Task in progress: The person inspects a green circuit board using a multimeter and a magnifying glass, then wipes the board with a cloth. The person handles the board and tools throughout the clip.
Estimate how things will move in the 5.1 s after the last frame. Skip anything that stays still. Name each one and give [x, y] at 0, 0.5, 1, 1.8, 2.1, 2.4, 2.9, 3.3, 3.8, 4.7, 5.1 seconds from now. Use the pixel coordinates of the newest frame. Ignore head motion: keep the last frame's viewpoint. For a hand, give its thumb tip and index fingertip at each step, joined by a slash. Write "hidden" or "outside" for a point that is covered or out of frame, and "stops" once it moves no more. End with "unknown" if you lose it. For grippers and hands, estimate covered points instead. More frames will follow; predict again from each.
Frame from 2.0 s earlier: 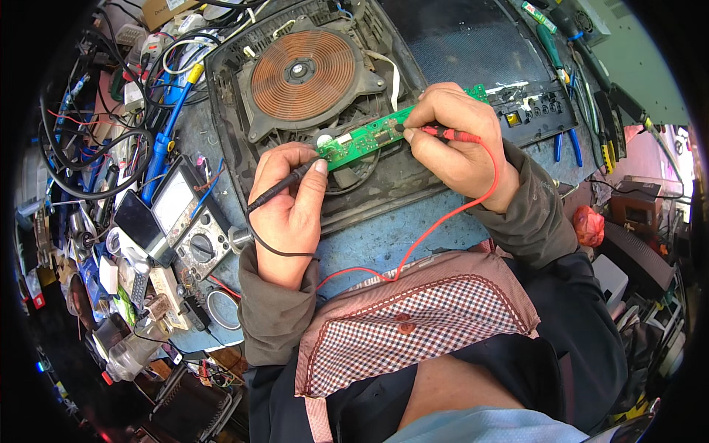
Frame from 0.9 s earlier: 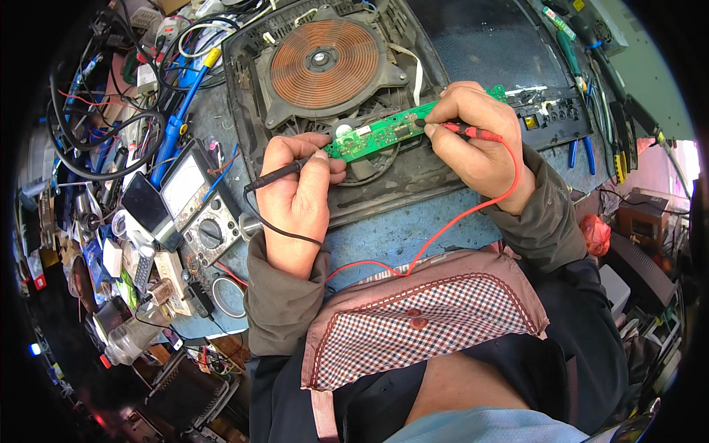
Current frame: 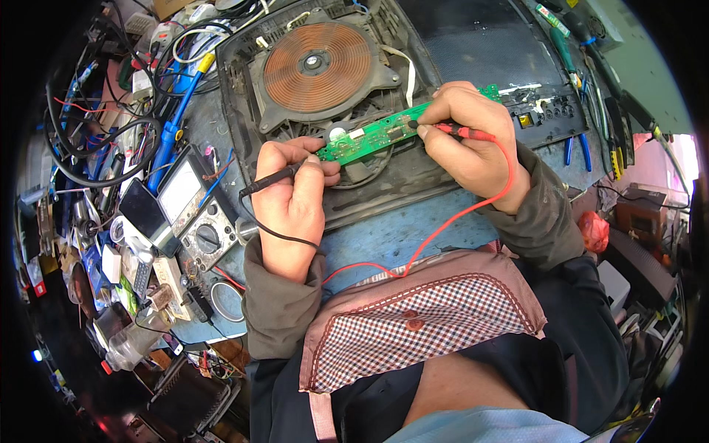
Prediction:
green circuit board: [405, 124] [406, 124] [407, 122] [404, 124] [403, 124] [402, 122] [398, 122] [402, 121] [407, 106] [408, 110] [404, 113]
black multimeter probe: [277, 176] [273, 179] [273, 177] [271, 178] [270, 175] [269, 168] [267, 160] [266, 158] [267, 148] [264, 154] [267, 161]
red multimeter probe: [454, 131] [452, 132] [452, 132] [445, 131] [446, 128] [445, 123] [445, 115] [457, 110] [485, 101] [458, 226] [458, 226]
gold-rimmed magnifying glass: hidden hidden hidden hidden hidden hidden hidden hidden hidden [522, 179] [528, 139]
left hand: [308, 158]/[312, 153] [306, 159]/[309, 157] [304, 160]/[306, 158] [302, 158]/[302, 158] [302, 155]/[302, 155] [301, 151]/[304, 150] [299, 146]/[306, 141] [298, 143]/[303, 144] [300, 136]/[305, 132] [300, 141]/[305, 137] [303, 144]/[306, 140]
right hand: [430, 130]/[432, 125] [427, 131]/[431, 127] [425, 132]/[431, 128] [427, 133]/[429, 129] [425, 130]/[433, 128] [422, 128]/[423, 124] [422, 124]/[422, 119] [428, 116]/[428, 111] [447, 92]/[451, 85] [540, 192]/[546, 171] [546, 166]/[560, 147]

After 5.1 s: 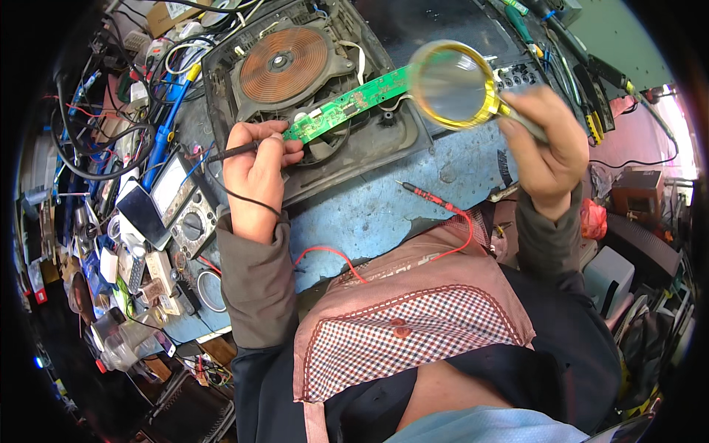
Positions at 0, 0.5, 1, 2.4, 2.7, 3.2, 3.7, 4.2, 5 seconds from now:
green circuit board: [363, 97] [371, 122] [375, 123] [373, 125] [372, 123] [373, 129] [367, 135] [370, 129] [366, 142]
black multimeter probe: [243, 150] [234, 187] [212, 182] [208, 186] [213, 180] [263, 163] [255, 176] [260, 163] [245, 187]
gold-rimmed magnifying glass: [474, 94] [365, 139] [359, 161] [351, 175] [351, 176] [351, 177] [345, 183] stops
left hand: [274, 132]/[277, 130] [267, 171]/[266, 166] [240, 158]/[258, 152] [253, 164]/[255, 147] [263, 166]/[257, 150] [277, 185]/[254, 149] [245, 166]/[252, 157] [256, 178]/[253, 147] [232, 167]/[250, 159]
right hand: [500, 119]/[506, 94] [413, 129]/[402, 91] [438, 134]/[435, 100] [448, 143]/[446, 112] [449, 144]/[447, 113] [451, 145]/[450, 116] [448, 150]/[447, 121] stops

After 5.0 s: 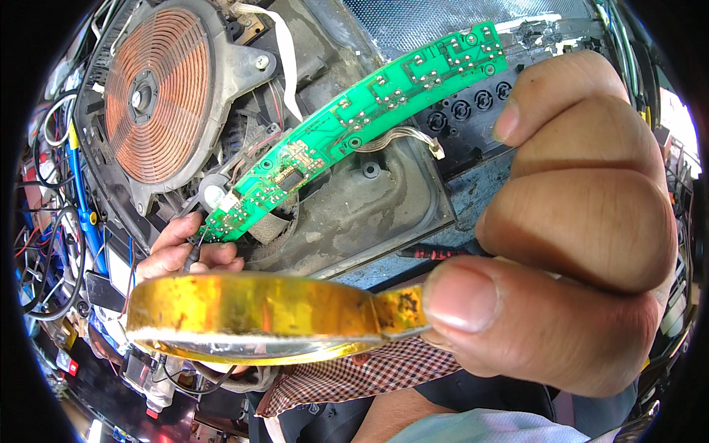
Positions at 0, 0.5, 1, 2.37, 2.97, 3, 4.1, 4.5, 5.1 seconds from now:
green circuit board: [329, 131] [328, 131] [330, 131] [192, 287] [219, 192] [223, 187] [143, 260] [163, 277] [170, 277]
black multimeter probe: [191, 261] [188, 265] [189, 264] [195, 314] [211, 191] [214, 183] [122, 282] [177, 314] [195, 287]
gold-rimmed magnifying glass: [310, 317] [312, 320] [314, 319] [272, 313] stops
left hand: [164, 252]/[182, 214] [181, 265]/[171, 229] [187, 260]/[176, 239] [204, 291]/[153, 258] [205, 230]/[164, 193] [206, 231]/[169, 191] [136, 268]/[113, 221] [169, 288]/[129, 242] [182, 290]/[132, 235]
right hand: [484, 261]/[495, 235] [487, 259]/[499, 232] [486, 259]/[497, 233] [251, 319]/[193, 353] [232, 182]/[190, 199] [237, 184]/[198, 200] [114, 304]/[100, 276] [153, 321]/[146, 306] [170, 306]/[167, 290]

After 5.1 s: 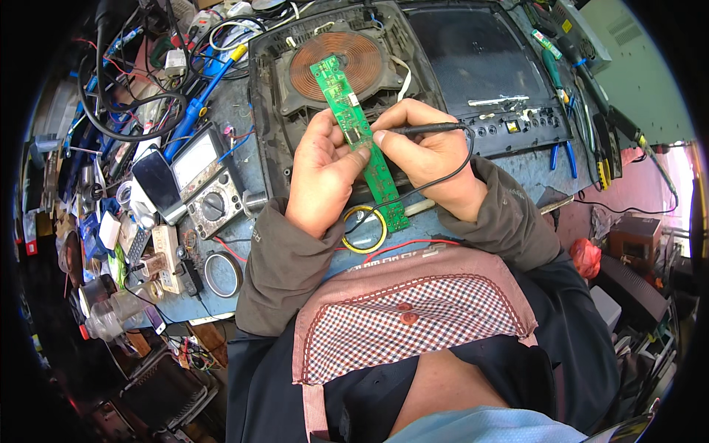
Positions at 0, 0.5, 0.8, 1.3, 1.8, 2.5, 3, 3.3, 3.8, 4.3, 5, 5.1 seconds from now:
black multimeter probe: [421, 130] [418, 127] [413, 130] [414, 129] [412, 128] [412, 129] [410, 132] [407, 134] [409, 130] [411, 130] stops

